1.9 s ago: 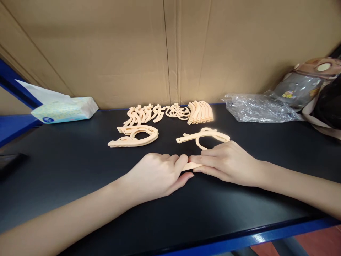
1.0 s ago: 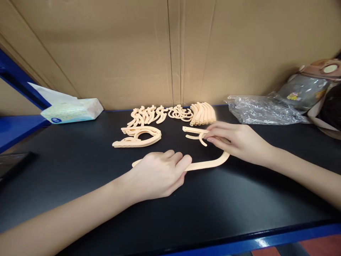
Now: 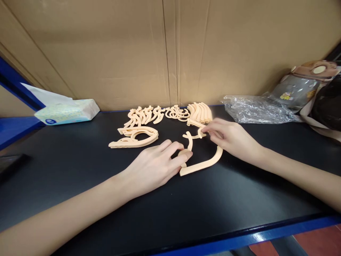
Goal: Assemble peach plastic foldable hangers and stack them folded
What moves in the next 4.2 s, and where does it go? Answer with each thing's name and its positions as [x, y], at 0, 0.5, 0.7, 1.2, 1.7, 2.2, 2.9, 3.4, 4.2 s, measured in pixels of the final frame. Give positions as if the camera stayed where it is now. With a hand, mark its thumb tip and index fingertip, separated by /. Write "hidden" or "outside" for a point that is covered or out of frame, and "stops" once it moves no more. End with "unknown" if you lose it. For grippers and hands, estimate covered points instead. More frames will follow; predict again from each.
peach foldable hanger: [205, 149] [205, 150] [204, 150] [198, 147] [196, 152] [192, 157] [176, 163] [173, 164] [172, 162]
small curved peach hanger clip piece: [195, 137] [195, 137] [195, 137] [195, 137] [195, 137] [195, 137] [195, 137] [195, 137] [204, 141]
left hand: [178, 160]/[188, 154] [177, 164]/[194, 164] [191, 181]/[194, 161] [181, 157]/[183, 149] [179, 155]/[181, 150] [178, 154]/[181, 147] [173, 155]/[175, 151] [173, 151]/[175, 155] [165, 150]/[172, 155]
right hand: [212, 133]/[201, 133] [212, 134]/[201, 135] [212, 134]/[201, 134] [207, 141]/[197, 142] [200, 149]/[195, 150] [199, 163]/[192, 153] [197, 168]/[189, 161] [199, 179]/[197, 169] [203, 139]/[208, 141]

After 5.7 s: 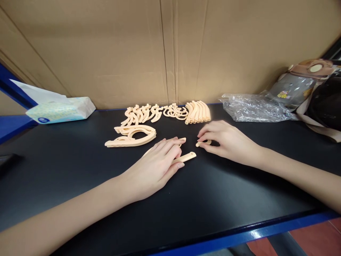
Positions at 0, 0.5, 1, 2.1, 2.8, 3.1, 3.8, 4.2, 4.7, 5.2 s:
small curved peach hanger clip piece: [206, 143] [212, 156] [200, 142] [201, 144] [203, 149] [202, 150] [201, 150] [200, 152] [200, 155] [202, 157]
left hand: [183, 162]/[178, 167] [183, 163]/[176, 167] [182, 162]/[175, 167] [180, 156]/[175, 163] [182, 161]/[189, 157] [182, 162]/[188, 159] [182, 161]/[184, 160] [182, 162]/[181, 165] [182, 163]/[181, 165] [182, 162]/[180, 167]
right hand: [200, 144]/[199, 145] [218, 170]/[203, 156] [199, 144]/[201, 146] [198, 146]/[196, 151] [195, 156]/[196, 157] [196, 156]/[198, 155] [196, 154]/[198, 153] [197, 155]/[201, 153] stops

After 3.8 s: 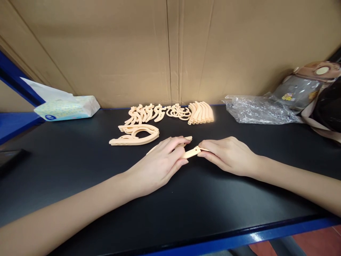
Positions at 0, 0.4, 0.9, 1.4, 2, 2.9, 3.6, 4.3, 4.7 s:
peach foldable hanger: [178, 149] [178, 150] [178, 150] [178, 152] [178, 152] [173, 155] [174, 157] [177, 159] [178, 159]
small curved peach hanger clip piece: [205, 149] [205, 151] [205, 154] [207, 156] [208, 156] [208, 164] [199, 152] [195, 166] [189, 169]
left hand: [186, 160]/[187, 159] [186, 161]/[185, 164] [186, 162]/[185, 165] [186, 161]/[184, 166] [186, 162]/[183, 167] [167, 147]/[180, 143] [167, 143]/[174, 142] [168, 139]/[174, 138] [169, 140]/[175, 139]
right hand: [200, 154]/[202, 153] [201, 155]/[204, 153] [200, 156]/[206, 152] [200, 155]/[206, 152] [201, 156]/[205, 154] [208, 166]/[207, 170] [209, 163]/[202, 163] [205, 188]/[205, 179] [211, 178]/[199, 180]

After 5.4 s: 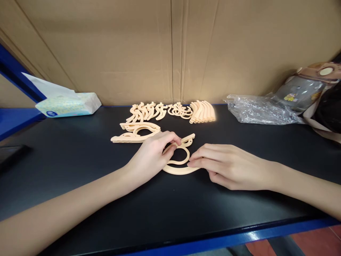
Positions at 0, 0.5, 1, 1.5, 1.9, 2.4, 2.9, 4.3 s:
peach foldable hanger: [180, 157] [185, 157] [199, 162] [196, 161] [194, 159] [191, 147] [193, 149] [134, 117]
left hand: [174, 145]/[180, 147] [176, 145]/[184, 149] [179, 154]/[190, 148] [190, 174]/[194, 144] [191, 178]/[193, 140] [185, 161]/[190, 134] [186, 163]/[190, 134] [134, 129]/[135, 101]
right hand: [209, 168]/[191, 169] [211, 151]/[198, 158] [207, 142]/[201, 139] [202, 172]/[190, 152] [205, 149]/[197, 139] [206, 143]/[212, 148] [206, 148]/[210, 152] [205, 138]/[200, 144]

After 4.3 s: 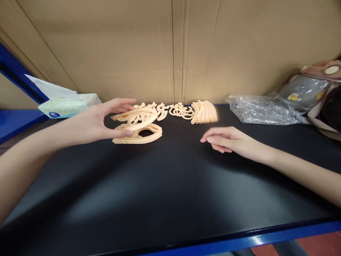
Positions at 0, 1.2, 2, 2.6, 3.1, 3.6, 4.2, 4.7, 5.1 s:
peach foldable hanger: [136, 117] [142, 128] [139, 129] stops
left hand: [137, 129]/[137, 101] [141, 135]/[145, 115] [134, 138]/[140, 112] [131, 132]/[126, 114] [122, 140]/[129, 112] stops
right hand: [208, 139]/[202, 145] [206, 144]/[203, 150] stops

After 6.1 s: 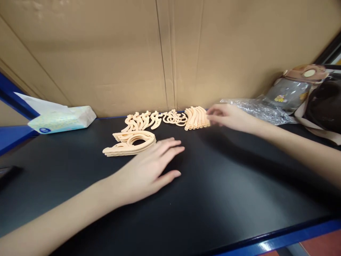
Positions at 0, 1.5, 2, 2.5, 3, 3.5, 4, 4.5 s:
pair of peach hanger arms: hidden [198, 135] [196, 169] [195, 172] [195, 172] [195, 172] [196, 171] [194, 169]
left hand: [180, 174]/[188, 151] [180, 159]/[182, 136] [183, 175]/[178, 171] [179, 176]/[174, 175] [180, 176]/[174, 176] [181, 177]/[175, 175] [179, 173]/[174, 172] [176, 172]/[171, 171]
right hand: [207, 118]/[206, 117] [202, 139]/[200, 138] [197, 173]/[191, 174] [193, 175]/[192, 173] [194, 178]/[191, 171] [190, 180]/[191, 170] [191, 127]/[192, 129] [182, 120]/[183, 122]

